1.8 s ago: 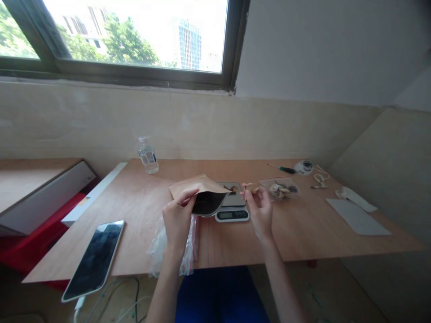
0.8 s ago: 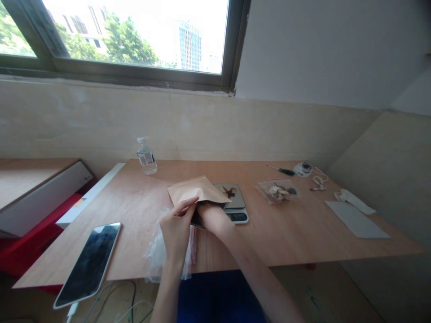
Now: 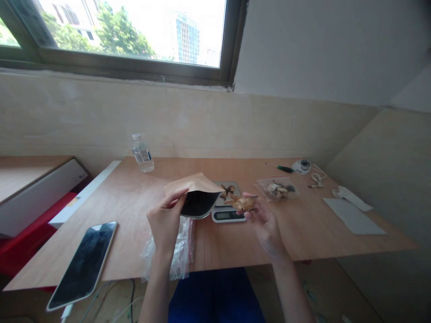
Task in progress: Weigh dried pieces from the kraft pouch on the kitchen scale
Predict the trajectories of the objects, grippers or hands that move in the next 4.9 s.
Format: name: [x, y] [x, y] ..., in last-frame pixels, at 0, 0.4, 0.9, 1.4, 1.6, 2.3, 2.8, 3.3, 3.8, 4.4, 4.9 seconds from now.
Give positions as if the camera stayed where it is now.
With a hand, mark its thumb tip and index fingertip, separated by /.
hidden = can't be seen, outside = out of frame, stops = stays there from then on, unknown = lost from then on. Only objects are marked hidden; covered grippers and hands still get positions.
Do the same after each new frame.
kraft paper pouch with red label: [194, 192] [188, 188] [190, 180] [186, 173] [186, 173] [186, 173] [186, 173] [186, 173] [186, 173] [187, 173] [193, 196]
large tan dried piece: [244, 205] [221, 192] stops
thin light brown dried piece: hidden hidden [230, 194] [250, 187] [258, 201] [230, 194] [230, 194] [230, 194] hidden hidden hidden
left hand: [185, 194]/[186, 189] [177, 179]/[175, 171] [196, 186]/[182, 168] [199, 200]/[187, 179] [197, 210]/[190, 190] [187, 225]/[187, 213] [185, 227]/[187, 217] [185, 229]/[188, 220] [183, 228]/[187, 221] [168, 156]/[163, 152] [179, 207]/[176, 208]
right hand: [243, 213]/[242, 196] [235, 200]/[230, 192] [231, 194]/[230, 193] [253, 190]/[250, 187] [262, 203]/[259, 198] [237, 205]/[235, 194] [248, 205]/[243, 197] [248, 200]/[246, 196] [241, 198]/[241, 193] [250, 203]/[242, 199] [194, 221]/[186, 217]

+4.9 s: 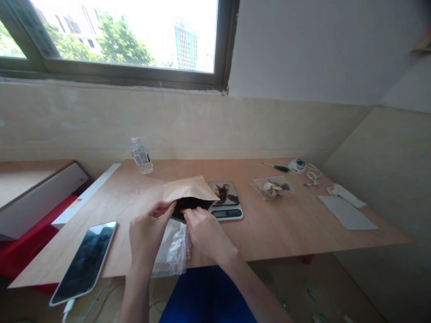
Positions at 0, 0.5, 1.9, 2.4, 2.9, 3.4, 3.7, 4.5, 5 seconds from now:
kraft paper pouch with red label: [189, 195] [191, 198] [183, 175] stops
dark oval dried piece: [232, 198] [232, 198] [232, 198] [233, 199] [253, 203] [259, 215] [259, 213] [252, 205] [231, 196]
stack of clear zip bags: [168, 247] [168, 247] [168, 247] [168, 247] [168, 247] [169, 233] [172, 229] stops
left hand: [176, 205]/[173, 206] [183, 216]/[182, 216] [181, 202]/[176, 189] [198, 209]/[199, 199] [191, 218]/[195, 211] [186, 231]/[186, 232] [184, 227]/[183, 230] [181, 227]/[179, 228] [183, 225]/[181, 225]
right hand: [190, 219]/[183, 215] [190, 200]/[184, 190] [215, 202]/[212, 196] [232, 198]/[229, 192] [252, 206]/[252, 205] [263, 218]/[261, 216] [251, 222]/[246, 218] [249, 204]/[251, 198] [222, 215]/[219, 211]

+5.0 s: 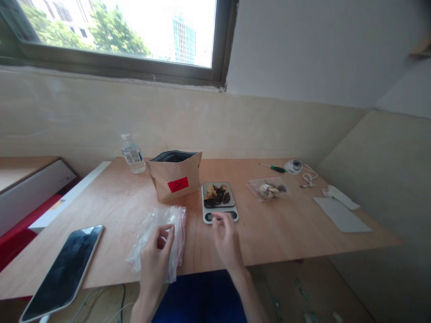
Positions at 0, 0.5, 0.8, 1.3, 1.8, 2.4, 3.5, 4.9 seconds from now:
large dark curled dried piece: [211, 202] [211, 202] [211, 202] [211, 202] [211, 202] [219, 197] [228, 197] [249, 221]
stack of clear zip bags: [158, 240] [162, 238] [160, 241] [161, 242] [163, 241] [163, 241] [162, 242] [165, 247]
left hand: [175, 230]/[173, 230] [190, 243]/[191, 222] [185, 242]/[187, 230] [166, 235]/[169, 228] [171, 235]/[169, 234] [170, 236]/[167, 235] [170, 236]/[167, 236] [161, 158]/[147, 146]
right hand: [217, 219]/[214, 214] [194, 230]/[187, 226] [191, 237]/[183, 230] [210, 223]/[206, 217] [226, 197]/[225, 193] [221, 197]/[223, 193] [233, 187]/[236, 187] [230, 226]/[222, 225]

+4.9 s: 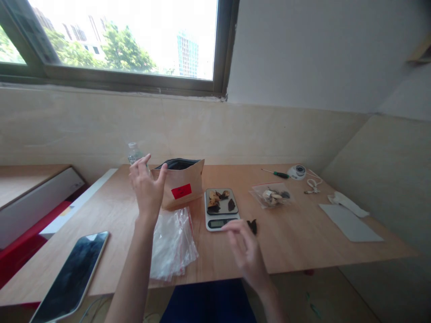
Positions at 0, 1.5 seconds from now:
kraft paper pouch with red label: [181, 182] [186, 200]
left hand: [165, 166]/[152, 155] [177, 210]/[178, 208]
right hand: [232, 234]/[224, 232] [183, 208]/[173, 202]

